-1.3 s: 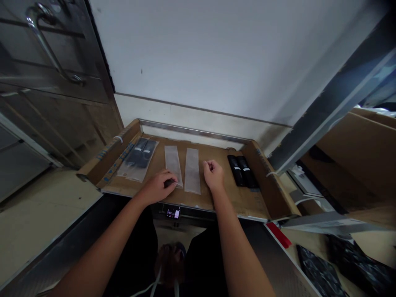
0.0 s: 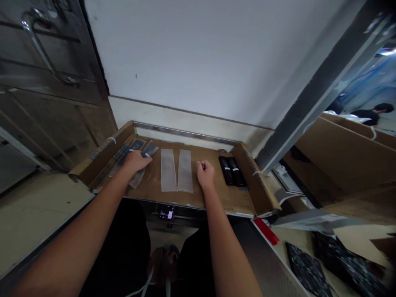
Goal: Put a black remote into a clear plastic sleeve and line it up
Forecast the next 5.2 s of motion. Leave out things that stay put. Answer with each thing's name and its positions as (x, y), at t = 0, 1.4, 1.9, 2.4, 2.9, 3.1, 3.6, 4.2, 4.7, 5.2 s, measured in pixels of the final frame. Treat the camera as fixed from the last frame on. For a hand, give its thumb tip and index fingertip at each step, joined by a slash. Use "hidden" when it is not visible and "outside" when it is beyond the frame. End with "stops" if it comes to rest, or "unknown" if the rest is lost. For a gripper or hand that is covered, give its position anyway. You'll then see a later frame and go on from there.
black remote with white label: (145, 155) (149, 159) (148, 161) (149, 162) (143, 158) (143, 157) (146, 158) (204, 168) (200, 171) (199, 174)
clear plastic sleeve: (142, 163) (152, 168) (150, 170) (151, 170) (142, 166) (143, 165) (150, 167) (198, 177) (200, 179) (200, 180)
left hand: (151, 160)/(146, 159) (152, 154)/(151, 154) (154, 156)/(154, 155) (155, 156)/(154, 157) (149, 156)/(140, 146) (149, 156)/(138, 146) (154, 148)/(149, 146) (200, 153)/(201, 154) (202, 141)/(195, 153) (200, 143)/(192, 153)
right hand: (198, 162)/(198, 168) (201, 161)/(202, 168) (202, 163)/(202, 170) (202, 163)/(202, 170) (202, 163)/(202, 169) (201, 163)/(202, 169) (200, 163)/(199, 170) (198, 171)/(197, 167) (193, 174)/(196, 174) (192, 174)/(195, 176)

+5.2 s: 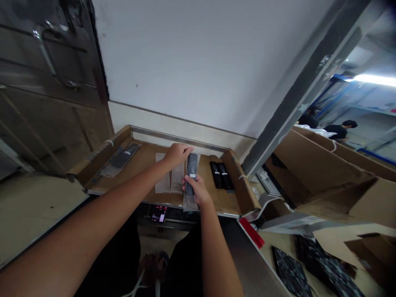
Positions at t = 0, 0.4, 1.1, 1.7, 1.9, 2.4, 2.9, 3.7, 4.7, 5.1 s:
black remote with white label: (191, 175) (191, 170) (192, 171) (194, 169) (200, 167) (199, 168) (200, 169) (207, 170) stops
clear plastic sleeve: (191, 180) (192, 164) (191, 160) (184, 141) (163, 147) (153, 186) (152, 191) (154, 186) stops
left hand: (193, 148)/(186, 157) (197, 136)/(191, 146) (206, 148)/(193, 147) (191, 103)/(176, 115) (150, 112)/(141, 128) (143, 158)/(136, 168) (146, 161)/(138, 170) (142, 158)/(137, 168) stops
right hand: (185, 176)/(187, 178) (182, 177)/(187, 175) (187, 178)/(190, 176) (189, 177)/(193, 171) (196, 175)/(203, 164) (197, 173)/(203, 166) (198, 174)/(205, 166) (205, 174)/(208, 169) stops

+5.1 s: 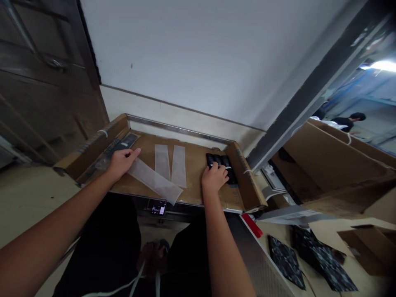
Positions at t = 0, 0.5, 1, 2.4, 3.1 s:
clear plastic sleeve: (154, 180) (154, 180) (163, 185) hidden (179, 166)
left hand: (140, 150)/(133, 161) (140, 150)/(133, 161) (156, 149)/(149, 161) (143, 151)/(143, 158) (146, 152)/(145, 159)
right hand: (210, 168)/(213, 165) (196, 166)/(194, 176) (197, 166)/(194, 174) unknown

